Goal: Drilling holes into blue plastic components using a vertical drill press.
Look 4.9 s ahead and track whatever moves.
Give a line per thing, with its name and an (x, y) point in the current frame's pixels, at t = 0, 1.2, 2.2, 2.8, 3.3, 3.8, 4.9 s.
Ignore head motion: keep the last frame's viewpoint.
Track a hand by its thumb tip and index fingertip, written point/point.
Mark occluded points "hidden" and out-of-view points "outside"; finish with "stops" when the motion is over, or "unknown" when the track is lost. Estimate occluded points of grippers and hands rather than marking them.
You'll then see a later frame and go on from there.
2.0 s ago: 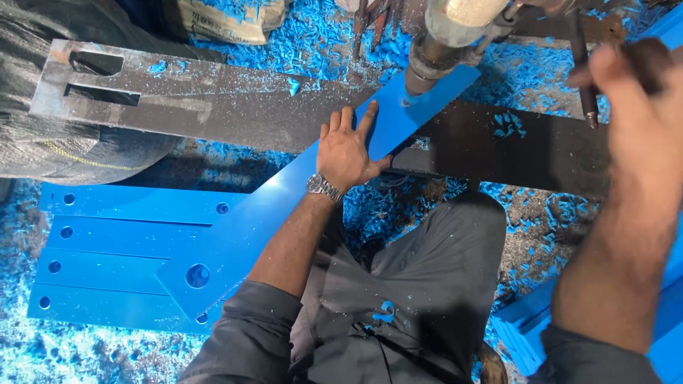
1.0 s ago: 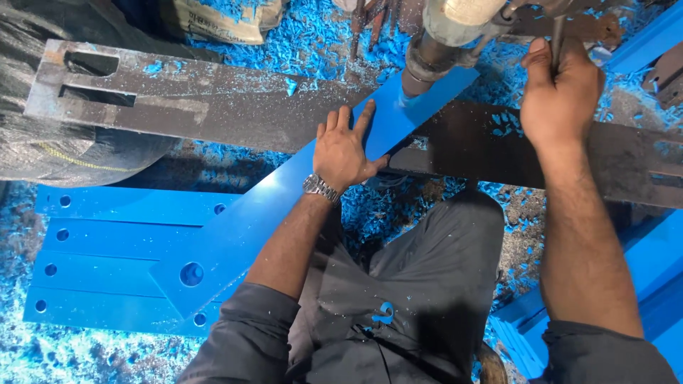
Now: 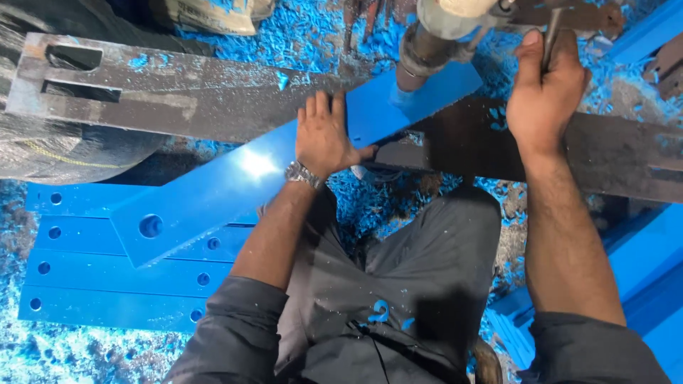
blue plastic strip with holes: (299, 160) (297, 163) (287, 150) (290, 148) (287, 145) (285, 141) (285, 134)
metal drill press feed handle: (551, 38) (543, 44) (536, 42) (534, 44) (530, 42) (520, 41) (514, 38)
left hand: (372, 156)/(337, 93) (351, 160)/(314, 103) (347, 159)/(311, 98) (345, 158)/(310, 94) (339, 157)/(311, 96) stops
right hand: (533, 44)/(526, 62) (526, 40)/(522, 57) (518, 41)/(509, 64) (515, 37)/(507, 61) (514, 35)/(506, 58) (504, 36)/(502, 61) (496, 32)/(494, 50)

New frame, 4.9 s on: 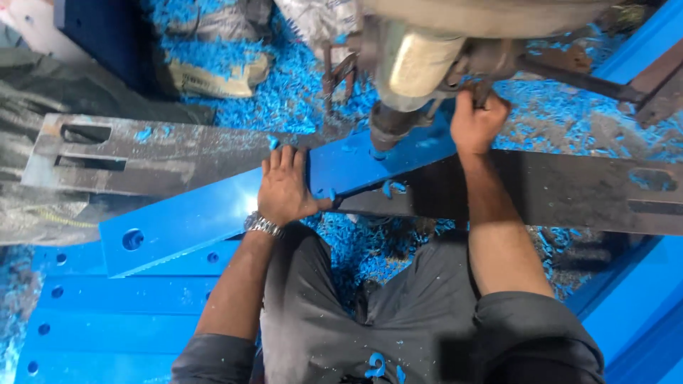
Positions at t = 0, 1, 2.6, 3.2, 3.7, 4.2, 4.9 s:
blue plastic strip with holes: (283, 187) (286, 185) (286, 194) (288, 215) (302, 256) (317, 290) (317, 295)
metal drill press feed handle: (483, 91) (489, 85) (462, 128) (561, 90) (489, 127) (481, 233) (481, 233)
left hand: (330, 206)/(303, 153) (334, 206)/(302, 150) (336, 212)/(304, 155) (341, 239)/(312, 177) (352, 282)/(330, 216) (373, 320)/(356, 250) (372, 324)/(354, 254)
right hand: (467, 87)/(468, 101) (475, 80)/(481, 83) (485, 151)/(508, 134) (631, 20)/(619, 17) (530, 78)/(526, 70) (436, 287)/(448, 270) (516, 255)/(494, 262)

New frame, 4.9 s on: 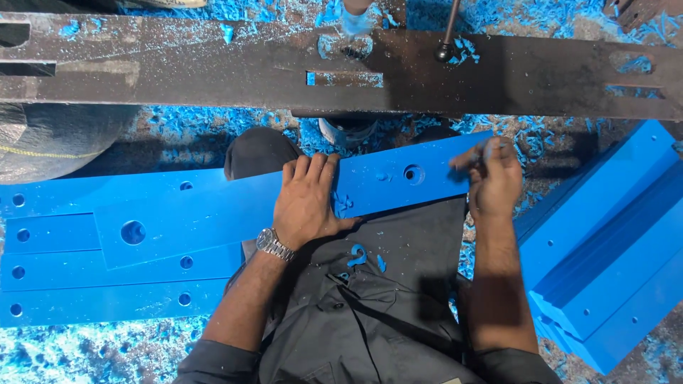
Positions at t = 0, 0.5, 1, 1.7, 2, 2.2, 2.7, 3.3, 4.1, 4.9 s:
blue plastic strip with holes: (299, 199) (316, 198) (346, 188) (209, 246) (149, 270) (136, 267) (140, 231) (146, 232) (126, 274) (89, 237)
left hand: (356, 224)/(334, 156) (384, 249)/(385, 189) (400, 286)/(400, 257) (151, 252)/(169, 241) (125, 264)/(138, 264) (147, 262)/(143, 261) (163, 225)/(156, 235) (184, 232)/(174, 244) (153, 298)/(141, 296) (124, 250)/(105, 256)
right hand: (496, 141)/(475, 152) (407, 176)/(413, 154) (430, 158)/(446, 148) (242, 233)/(267, 210) (208, 272)/(218, 236) (197, 262)/(210, 238) (208, 241)/(201, 215) (212, 258)/(208, 226) (198, 292)/(216, 286) (155, 242)/(177, 236)

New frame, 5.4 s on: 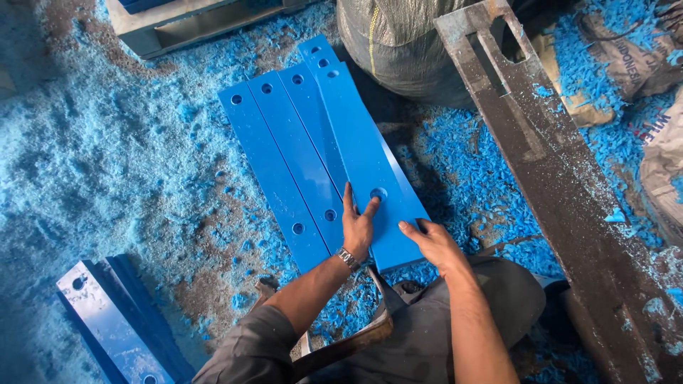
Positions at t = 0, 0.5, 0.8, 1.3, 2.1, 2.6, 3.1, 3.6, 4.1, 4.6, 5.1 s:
blue plastic strip with holes: (368, 160) (369, 154) (360, 158) (356, 131) (355, 128) (358, 140) (361, 126) (363, 127) (358, 126) (368, 125) (566, 363)
left hand: (378, 199)/(350, 182) (397, 201)/(365, 183) (385, 209)/(354, 189) (387, 188)/(355, 169) (412, 225)/(397, 175) (410, 244)/(413, 196) (406, 237)/(414, 191) (409, 237)/(413, 194) (407, 233)/(410, 189) (422, 224)/(420, 192) (497, 295)/(499, 297)
right hand: (402, 222)/(401, 221) (441, 260)/(457, 245) (417, 268)/(427, 265) (403, 262)/(413, 259) (401, 260)/(413, 256) (397, 258)/(408, 256) (398, 260)/(410, 256) (400, 256)/(412, 252) (399, 259)/(412, 256) (410, 250)/(420, 246) outside

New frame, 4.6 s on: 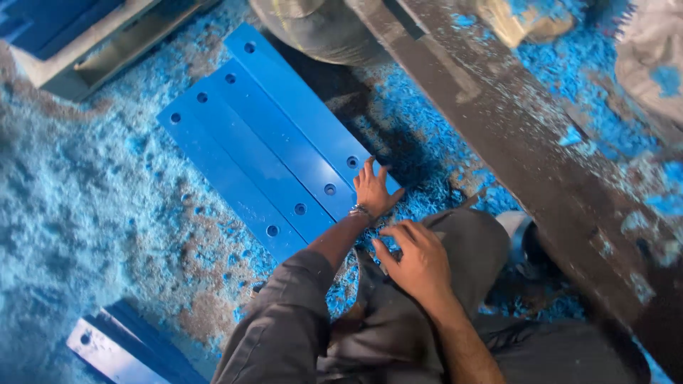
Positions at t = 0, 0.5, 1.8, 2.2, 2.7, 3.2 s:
blue plastic strip with holes: (312, 115) (345, 129) stops
blue plastic strip with holes: hidden outside outside outside outside (545, 330)
left hand: (400, 196)/(387, 164) (463, 268)/(467, 269) outside outside (447, 329)/(454, 299) (310, 199)/(308, 177)
right hand: (377, 240)/(387, 232) (541, 333)/(559, 330) outside outside outside outside/(622, 369)

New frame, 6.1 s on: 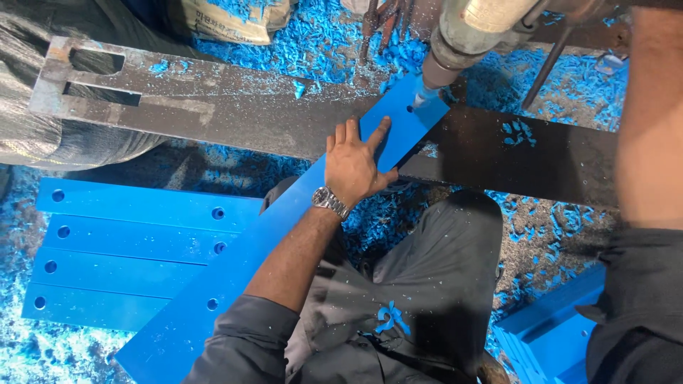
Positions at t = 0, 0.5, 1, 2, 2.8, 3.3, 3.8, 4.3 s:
blue plastic strip with holes: (293, 229) (294, 228) (291, 227) (289, 231) (275, 215) (274, 213) (263, 193) (260, 175)
metal drill press feed handle: hidden hidden (537, 46) (589, 46) (580, 48) (571, 48) (565, 47) (569, 54)
left hand: (394, 177)/(387, 116) (395, 174)/(388, 115) (392, 173)/(385, 114) (395, 174)/(388, 115) (390, 169)/(387, 110) (390, 166)/(355, 102) (373, 168)/(335, 113) (371, 166)/(336, 111)

